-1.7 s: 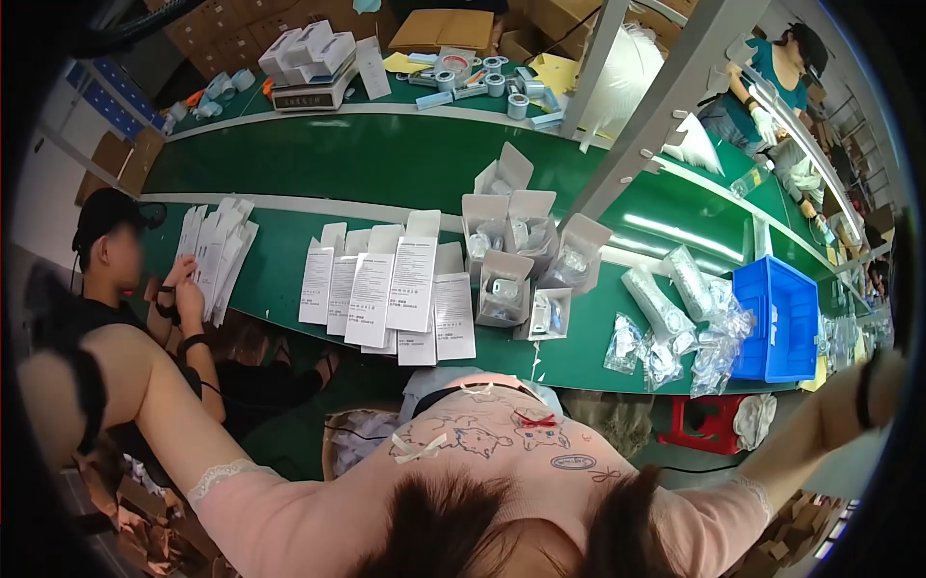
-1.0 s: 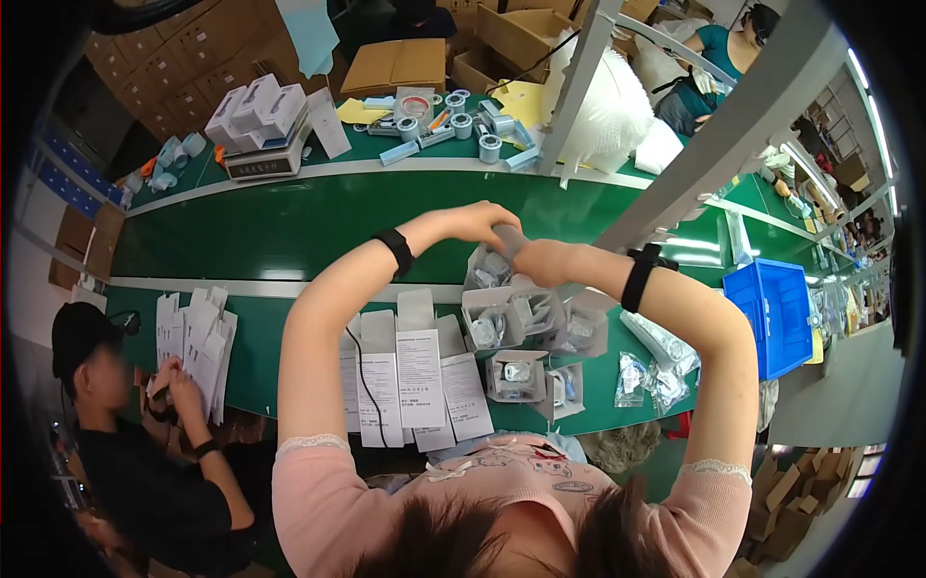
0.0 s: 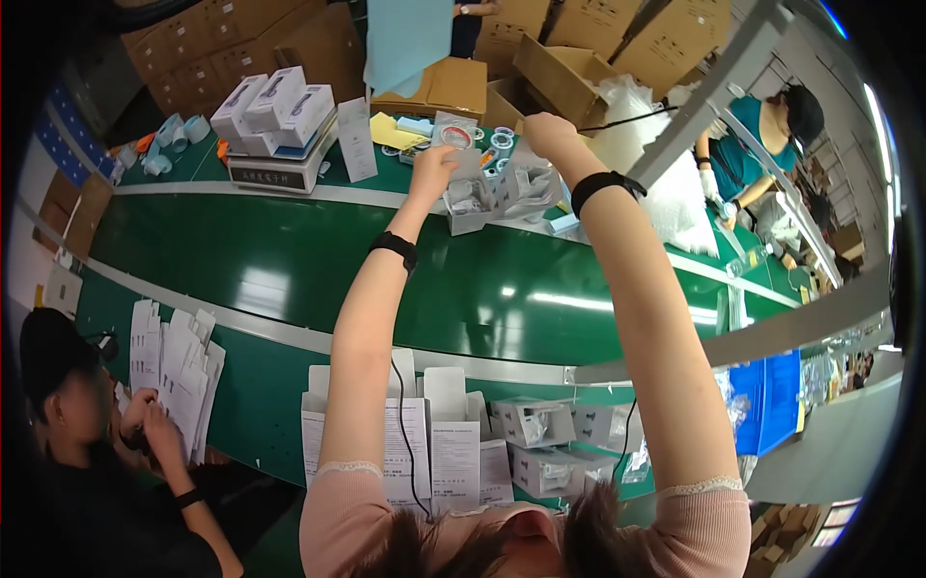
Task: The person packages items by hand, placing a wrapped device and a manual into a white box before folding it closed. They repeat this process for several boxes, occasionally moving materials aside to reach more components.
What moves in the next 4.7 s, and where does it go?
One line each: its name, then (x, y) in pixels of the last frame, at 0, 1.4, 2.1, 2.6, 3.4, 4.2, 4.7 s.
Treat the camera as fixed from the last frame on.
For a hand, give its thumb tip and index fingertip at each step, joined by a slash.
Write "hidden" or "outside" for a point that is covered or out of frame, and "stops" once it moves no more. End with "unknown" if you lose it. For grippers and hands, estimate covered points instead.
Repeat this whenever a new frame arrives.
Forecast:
open white box: (532, 422) (532, 422) (532, 422) (532, 422) (511, 394) (552, 429) (552, 429)
open white box: (608, 425) (608, 425) (608, 425) (580, 397) (548, 382) (574, 416) (574, 416)
open white box: (544, 471) (544, 471) (544, 471) (544, 471) (494, 446) (551, 483) (551, 483)
open white box: (593, 474) (593, 474) (593, 474) (564, 454) (521, 444) (547, 476) (547, 476)
white printed carton: (453, 448) (453, 448) (453, 448) (453, 448) (453, 448) (402, 483) (688, 459)
white printed carton: (405, 441) (405, 441) (366, 467) (368, 504) stops
left hand: (455, 166)/(453, 151) (419, 344)/(420, 301) (384, 457)/(338, 426) (442, 486)/(419, 476) (469, 476)/(452, 459) (412, 491)/(363, 498) (673, 485)/(665, 457)
right hand: (538, 140)/(533, 137) (524, 430)/(477, 402) (639, 416)/(637, 396) (589, 405)/(573, 389) (562, 404)/(546, 391) (627, 459)/(626, 430) (687, 475)/(684, 417)

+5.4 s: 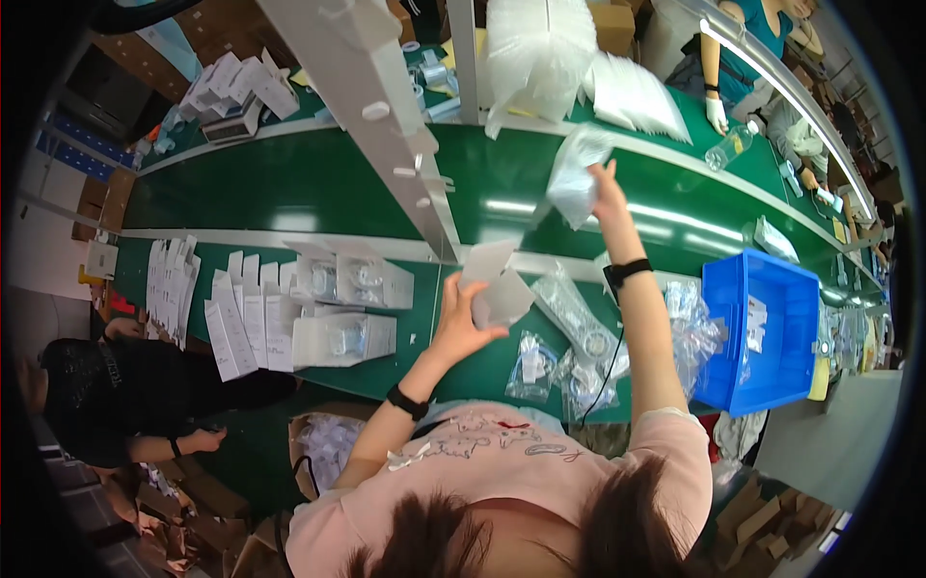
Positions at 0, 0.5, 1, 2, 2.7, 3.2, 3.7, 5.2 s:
open white box: (344, 340) (344, 340) (344, 340) (344, 340) (364, 322) (371, 319) (358, 313) (349, 327)
white printed carton: (496, 289) (467, 318) (444, 353) (443, 340) (454, 285) (442, 275) (393, 271) (391, 271)
white printed carton: (229, 332) (229, 332) (229, 332) (229, 332) (229, 332) (229, 332) (229, 332) (211, 354)
bubble-wrapped device: (576, 176) (499, 272) (458, 344) (459, 331) (465, 286) (454, 276) (400, 275) hidden
small clear accessory bag: (531, 367) (531, 367) (528, 367) (460, 333) hidden hidden hidden hidden
left hand: (500, 330)/(484, 282) (496, 325)/(453, 300) (458, 353)/(439, 330) (398, 353)/(380, 347) (380, 349)/(323, 336) (331, 323)/(355, 304) (323, 309)/(346, 286) (277, 368)/(213, 381)
right hand: (582, 170)/(608, 157) (500, 301)/(552, 273) (531, 371)/(535, 347) (472, 375)/(467, 350) (449, 325)/(469, 289) (475, 284)/(465, 264) (431, 277)/(430, 256) (384, 425)/(371, 361)

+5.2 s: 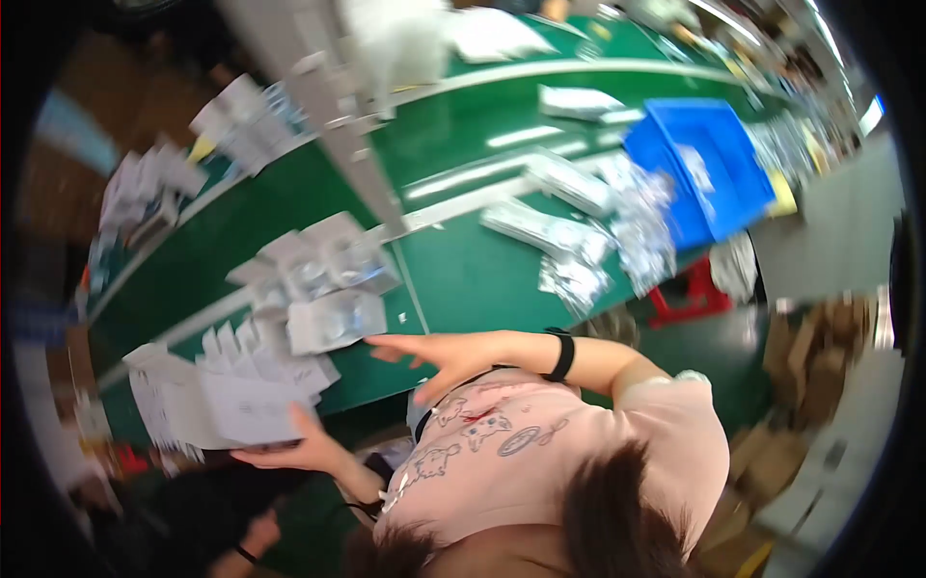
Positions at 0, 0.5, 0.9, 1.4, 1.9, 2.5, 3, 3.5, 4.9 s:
white printed carton: (224, 405) (469, 291) (478, 277) (477, 252) (472, 228) (452, 274) (465, 248) (460, 251) (396, 278)
white printed carton: hidden hidden hidden hidden (298, 357) (298, 357) (298, 357) (298, 357) (271, 375)
bubble-wrapped device: (579, 103) (579, 103) (579, 103) (549, 114) (557, 105) (448, 240) (482, 257) hidden (397, 284)
small clear accessory bag: (574, 283) (574, 283) (574, 283) (574, 283) (574, 283) (574, 283) (568, 287) (481, 255) (402, 288)
left hand: (294, 399)/(240, 441) (485, 341)/(413, 266) (479, 320)/(460, 270) (491, 289)/(461, 261) (490, 259)/(454, 236) (476, 285)/(431, 282) (482, 279)/(440, 251) (448, 250)/(440, 256) (294, 371)/(265, 369)
right hand: (421, 394)/(379, 340) (475, 366)/(484, 282) (531, 287)/(525, 255) (545, 122)/(531, 102) (554, 105)/(586, 74) (513, 266)/(516, 234) (577, 289)/(583, 270) (511, 263)/(512, 250) (406, 318)/(404, 264)

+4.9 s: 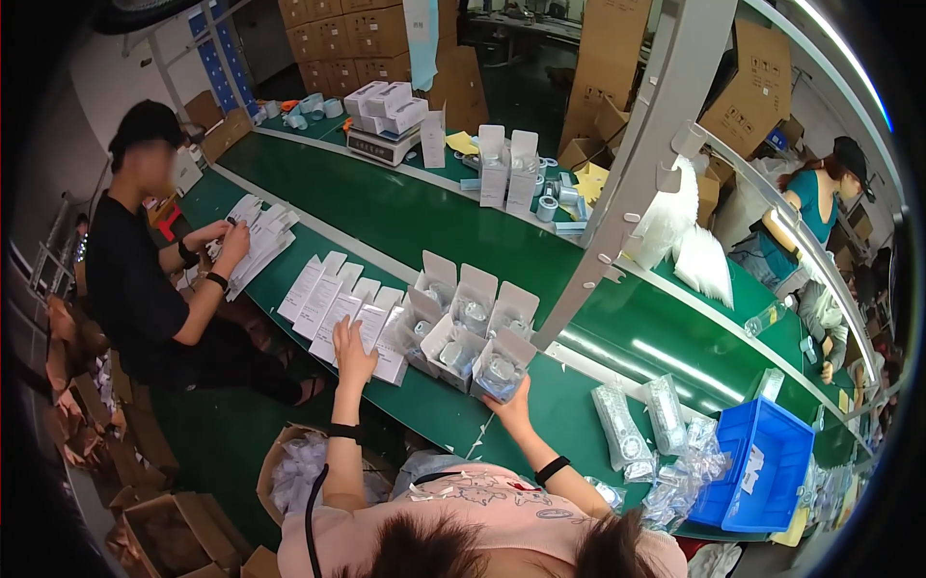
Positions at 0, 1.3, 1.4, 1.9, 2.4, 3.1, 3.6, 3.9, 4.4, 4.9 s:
white printed carton: (362, 332) (432, 324) (547, 400) (614, 406) (604, 403) (591, 378) (564, 386) (546, 396) (557, 399) (556, 398)
bubble-wrapped device: (768, 386) (768, 386) (768, 386) (768, 386) (731, 371) (723, 365) (652, 386) (610, 404) (618, 404) (582, 395)
small clear accessory bag: hidden (600, 495) (600, 495) (600, 495) (600, 495) (600, 495) (600, 495) (600, 495) (612, 453) (549, 404)
left hand: (375, 348)/(358, 324) (424, 400)/(405, 393) (482, 439)/(483, 430) (569, 443)/(583, 380) (569, 434)/(594, 395) (567, 414)/(565, 381) (548, 430)/(550, 399) (533, 423)/(526, 382) (540, 396)/(533, 392) (543, 391)/(543, 384)
right hand: (481, 398)/(515, 365) (500, 444)/(524, 403) (496, 461)/(533, 408) (685, 381)/(700, 367) (712, 379)/(723, 382) (710, 365)/(718, 354) (589, 407)/(611, 390) (628, 465)/(645, 452) (603, 469)/(623, 457) (554, 427)/(555, 414)

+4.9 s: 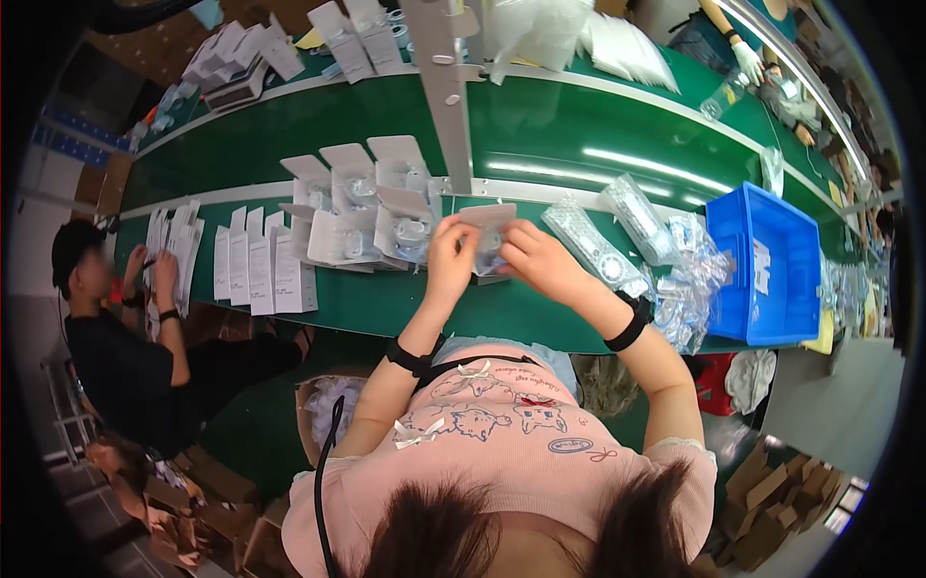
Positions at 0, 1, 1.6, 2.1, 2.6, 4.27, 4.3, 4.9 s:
white printed carton: (486, 243) (462, 237) (409, 223) stops
white printed carton: (291, 275) (284, 262) (483, 236) (548, 235) (542, 220) (508, 249) stops
bubble-wrapped device: (485, 239) (457, 241) hidden hidden hidden hidden hidden hidden
bubble-wrapped device: (638, 220) (638, 220) (638, 220) (638, 215) (653, 194) (503, 256) (506, 257) (499, 249)
small clear accessory bag: hidden hidden hidden hidden hidden (549, 272) (549, 272) (516, 244)
left hand: (478, 239)/(474, 231) (302, 291)/(267, 261) (442, 309)/(392, 275) (546, 281)/(533, 217) (546, 260)/(517, 218) (498, 278)/(508, 252) (498, 277)/(509, 253) (500, 258)/(492, 249)
right hand: (505, 275)/(501, 260) (491, 241)/(483, 230) (514, 239)/(487, 218) (607, 215)/(626, 187) (673, 184)/(703, 174) (573, 280)/(544, 267) (573, 281)/(546, 268) (536, 279)/(536, 252)

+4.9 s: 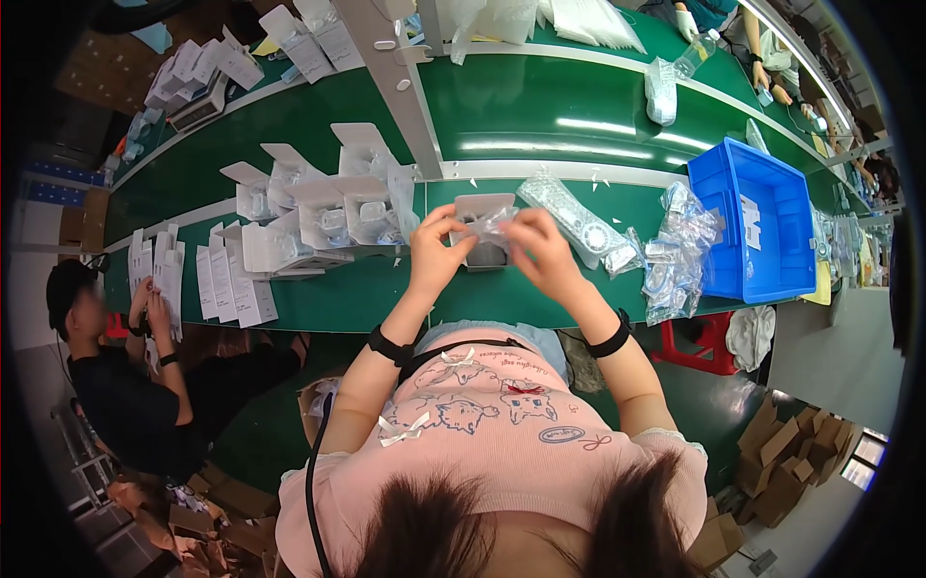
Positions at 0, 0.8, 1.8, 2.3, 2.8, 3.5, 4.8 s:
open white box: (252, 194) (252, 194) (252, 194) (241, 200) (242, 204) (202, 109) (207, 77)
open white box: (294, 179) (294, 179) (286, 184) (287, 185) (288, 191) (231, 83) (219, 58)
white printed carton: (485, 231) (466, 218) (489, 224) (488, 231) (499, 238) (515, 249) (521, 246)
left hand: (475, 242)/(466, 233) (257, 300)/(233, 294) (280, 174)/(282, 163) (278, 174)/(272, 169) (271, 177)/(263, 174) (212, 80)/(208, 80) (191, 57)/(190, 48)
right hand: (513, 259)/(509, 231) (488, 223)/(476, 213) (495, 221)/(487, 214) (493, 228)/(486, 220) unknown

